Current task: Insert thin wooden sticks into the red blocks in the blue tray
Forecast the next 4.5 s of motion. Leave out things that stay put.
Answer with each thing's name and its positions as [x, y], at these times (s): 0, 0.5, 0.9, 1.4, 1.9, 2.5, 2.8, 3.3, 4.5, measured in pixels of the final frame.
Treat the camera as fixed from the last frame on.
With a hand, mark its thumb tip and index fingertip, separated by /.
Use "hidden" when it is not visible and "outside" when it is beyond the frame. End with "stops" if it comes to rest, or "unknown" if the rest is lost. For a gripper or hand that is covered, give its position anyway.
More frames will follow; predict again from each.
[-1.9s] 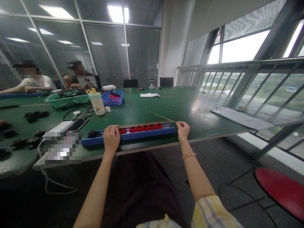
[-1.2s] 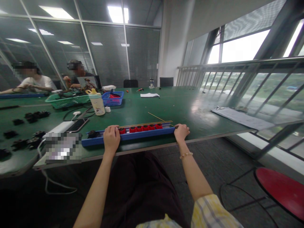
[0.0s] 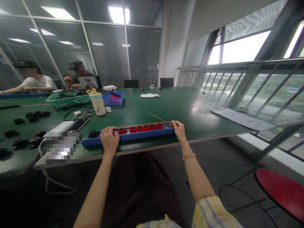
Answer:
thin yellowish stick: [145, 125] [148, 125] [149, 124] [151, 124] [155, 124] [158, 123] [161, 123] [168, 122] [176, 120]
right hand: [173, 120]/[171, 125] [178, 119]/[175, 125] [176, 119]/[173, 125] [176, 119]/[172, 125] [180, 119]/[176, 124] [175, 120]/[175, 124] [180, 119]/[179, 123] [185, 120]/[183, 123] [183, 121]/[183, 123]

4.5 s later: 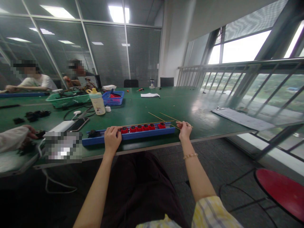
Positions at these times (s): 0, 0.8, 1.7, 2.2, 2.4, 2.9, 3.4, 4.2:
thin yellowish stick: [176, 120] [174, 120] [168, 120] [165, 120] stops
right hand: [183, 120]/[183, 123] [193, 122]/[184, 122] [178, 122]/[180, 123] [180, 127]/[177, 125] [180, 129]/[175, 126] [181, 127]/[176, 123] [175, 120]/[172, 120] [175, 121]/[172, 119]

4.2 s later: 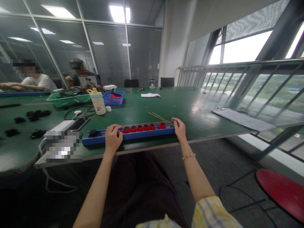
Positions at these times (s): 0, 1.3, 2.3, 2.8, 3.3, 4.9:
thin yellowish stick: [147, 124] [152, 123] [155, 122] [157, 122] [159, 122] hidden
right hand: [175, 121]/[172, 119] [178, 121]/[178, 119] stops

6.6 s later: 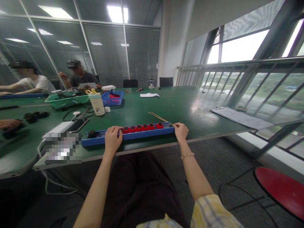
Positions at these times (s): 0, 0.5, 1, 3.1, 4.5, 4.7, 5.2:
thin yellowish stick: [162, 120] [164, 120] [163, 120] [165, 121] [169, 121] [169, 121] [173, 119]
thin yellowish stick: [163, 120] [165, 120] [164, 120] [166, 121] [170, 121] [170, 120] [174, 118]
thin yellowish stick: [163, 119] [164, 120] [164, 120] [165, 122] [169, 121] [169, 122] [173, 119]
right hand: [175, 125]/[174, 126] [178, 128]/[177, 129] [176, 127]/[176, 128] [181, 130]/[182, 129] [186, 131]/[185, 132] [183, 130]/[184, 133] [191, 124]/[189, 125]

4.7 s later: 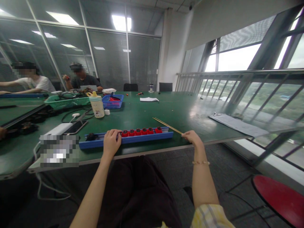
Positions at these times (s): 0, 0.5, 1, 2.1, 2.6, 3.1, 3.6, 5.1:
thin yellowish stick: [168, 126] [172, 124] [160, 115] [147, 119] [147, 119] [148, 119] [154, 112] [146, 122]
thin yellowish stick: [169, 125] [173, 123] [161, 113] [146, 123] [146, 122] [147, 122] [152, 116] [145, 129]
thin yellowish stick: [168, 127] [172, 124] [159, 115] [146, 128] [146, 130] stops
right hand: [182, 135]/[183, 139] [190, 129]/[188, 131] [183, 122]/[179, 124] [170, 126]/[168, 128] [171, 127]/[169, 129] [171, 126]/[169, 129] [176, 125]/[173, 126] [171, 126]/[169, 128]

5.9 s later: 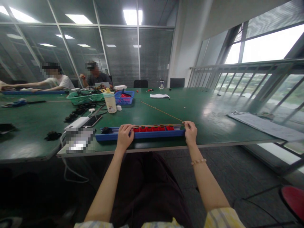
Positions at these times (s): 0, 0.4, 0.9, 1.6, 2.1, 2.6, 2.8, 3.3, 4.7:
thin yellowish stick: [163, 112] [162, 112] [165, 111] [156, 122] [157, 124] [157, 123] [158, 124] [159, 125] [161, 124]

